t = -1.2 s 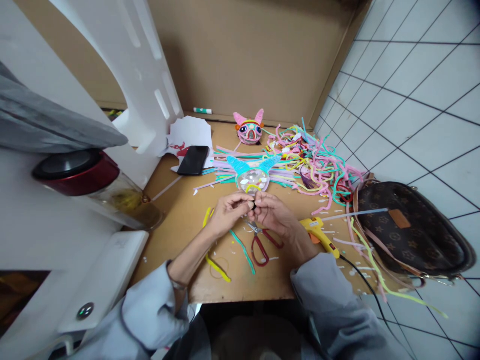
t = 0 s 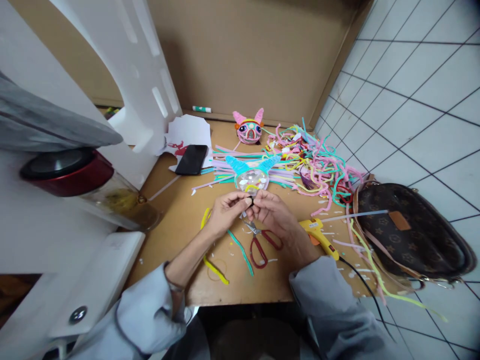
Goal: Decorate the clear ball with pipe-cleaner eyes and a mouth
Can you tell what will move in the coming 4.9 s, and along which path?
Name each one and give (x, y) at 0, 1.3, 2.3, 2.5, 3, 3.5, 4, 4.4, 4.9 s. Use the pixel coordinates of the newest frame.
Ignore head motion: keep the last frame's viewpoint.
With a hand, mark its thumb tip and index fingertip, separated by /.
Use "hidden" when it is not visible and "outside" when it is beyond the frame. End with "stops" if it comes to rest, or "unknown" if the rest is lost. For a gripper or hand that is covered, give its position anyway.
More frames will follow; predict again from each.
left hand: (255, 201)/(253, 206) (253, 199)/(248, 197) (251, 196)/(248, 200) (250, 195)/(246, 200) (251, 197)/(246, 205) (250, 195)/(247, 196) (251, 197)/(246, 199) (251, 200)/(246, 202) (252, 202)/(251, 190)

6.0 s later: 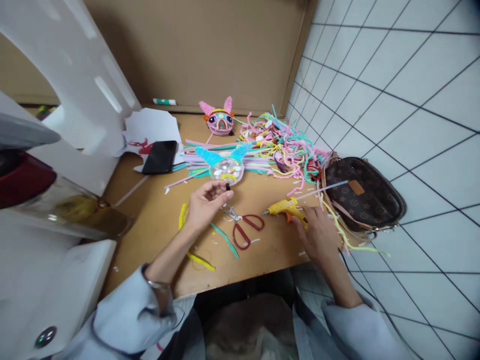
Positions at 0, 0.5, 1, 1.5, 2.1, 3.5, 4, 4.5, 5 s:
small black pipe-cleaner disc: (227, 187) (222, 184) (215, 180) (207, 176) (208, 176) (207, 176) (207, 175) (215, 178) (222, 184)
yellow hot glue gun: (290, 209) (287, 208) (273, 167) (252, 162) (254, 160) (264, 158) (273, 160) (278, 193) (291, 191)
left hand: (235, 194)/(227, 187) (226, 189)/(223, 185) (214, 182)/(217, 183) (208, 176)/(212, 179) (210, 177)/(211, 179) (209, 176)/(209, 177) (209, 176)/(209, 177) (222, 184)/(217, 179) (227, 190)/(224, 182)
right hand: (295, 215)/(299, 211) (289, 214)/(294, 211) (262, 180)/(277, 175) (253, 171)/(258, 166) (258, 170)/(261, 167) (271, 170)/(271, 163) (272, 172)/(279, 167) (277, 194)/(283, 190) (227, 186)/(228, 185)

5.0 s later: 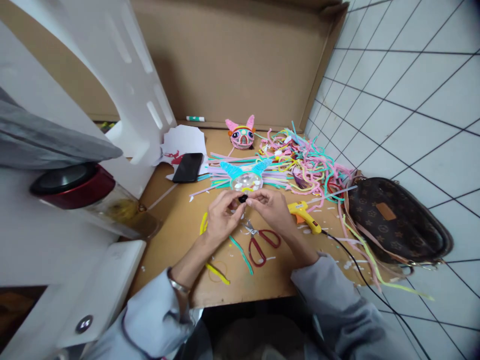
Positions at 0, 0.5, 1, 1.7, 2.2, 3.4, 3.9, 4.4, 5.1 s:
small black pipe-cleaner disc: (243, 198) (263, 180) (263, 181) (258, 184) stops
left hand: (247, 204)/(245, 196) (240, 194)/(236, 186) (254, 188)/(255, 179) (253, 191)/(255, 182) (252, 191)/(254, 183) (249, 191)/(252, 187) (249, 191)/(252, 189) stops
right hand: (247, 201)/(248, 200) (267, 182)/(267, 185) (267, 183)/(268, 186) (260, 184)/(262, 187) (259, 184)/(260, 188) (259, 185)/(260, 189) (261, 186)/(262, 187) stops

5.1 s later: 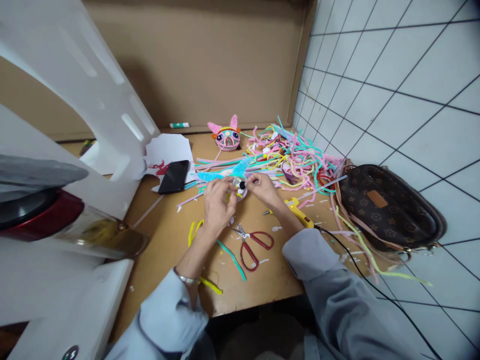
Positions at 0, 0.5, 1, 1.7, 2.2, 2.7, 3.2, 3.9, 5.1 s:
small black pipe-cleaner disc: hidden hidden hidden hidden hidden (208, 210) (209, 209) (213, 199) (223, 197)
left hand: (232, 194)/(235, 193) (232, 194)/(235, 193) (233, 194)/(236, 193) (234, 195)/(239, 191) (233, 194)/(238, 190) (193, 185)/(195, 183) (209, 208)/(207, 205) (217, 202)/(212, 199) (226, 201)/(226, 203)
right hand: (247, 185)/(246, 187) (244, 188)/(242, 187) (244, 188)/(243, 188) (252, 186)/(245, 181) (250, 186)/(245, 182) (252, 182)/(252, 183) (258, 173)/(263, 187) (255, 174)/(257, 185) (229, 195)/(234, 201)

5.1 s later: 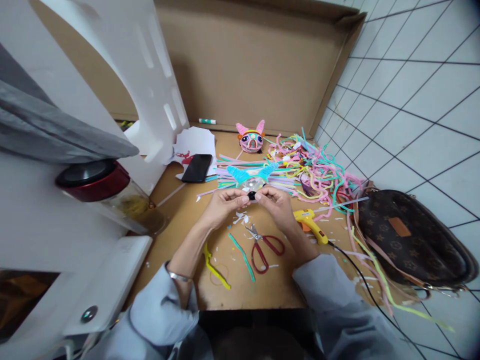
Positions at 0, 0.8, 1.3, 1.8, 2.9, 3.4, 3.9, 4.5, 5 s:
small black pipe-cleaner disc: (252, 195) (252, 198) (253, 197) (257, 193) (249, 190) (249, 192) (244, 186) stops
yellow hot glue gun: (308, 221) (308, 221) (308, 221) (308, 221) (308, 221) (300, 218) (291, 174) (286, 188) (285, 189)
left hand: (252, 199)/(248, 202) (255, 199)/(248, 203) (256, 200)/(251, 202) (250, 192)/(250, 195) (250, 192)/(246, 192) (254, 194)/(248, 193) (248, 190)/(243, 192) stops
right hand: (255, 195)/(258, 201) (255, 195)/(257, 199) (256, 196)/(258, 201) (261, 190)/(261, 199) (273, 217)/(271, 214) (302, 225)/(309, 222) (279, 183)/(292, 177) (284, 195)/(289, 190) (284, 196)/(289, 192)

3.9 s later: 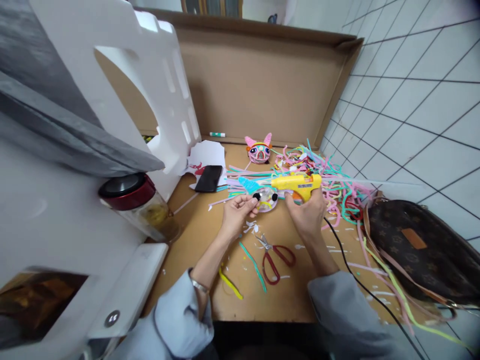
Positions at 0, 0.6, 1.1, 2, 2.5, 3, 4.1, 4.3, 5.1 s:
small black pipe-cleaner disc: (257, 197) (257, 197) (257, 197) (258, 197) (258, 197) (258, 197) (254, 195) (247, 192) (257, 199)
yellow hot glue gun: (299, 185) (296, 198) (295, 199) (293, 198) (293, 199) (294, 199) (305, 193) (300, 205) (284, 225)
left hand: (259, 201)/(254, 203) (260, 201)/(256, 205) (260, 201)/(256, 204) (262, 202)/(257, 206) (262, 202)/(257, 206) (261, 202)/(256, 205) (257, 199)/(252, 202) (251, 195)/(246, 198) (254, 206)/(256, 207)
right hand: (288, 194)/(300, 188) (293, 205)/(298, 200) (293, 207)/(298, 203) (294, 207)/(297, 208) (295, 208)/(297, 209) (296, 207)/(297, 209) (298, 203)/(308, 196) (299, 215)/(305, 209) (269, 198)/(269, 201)

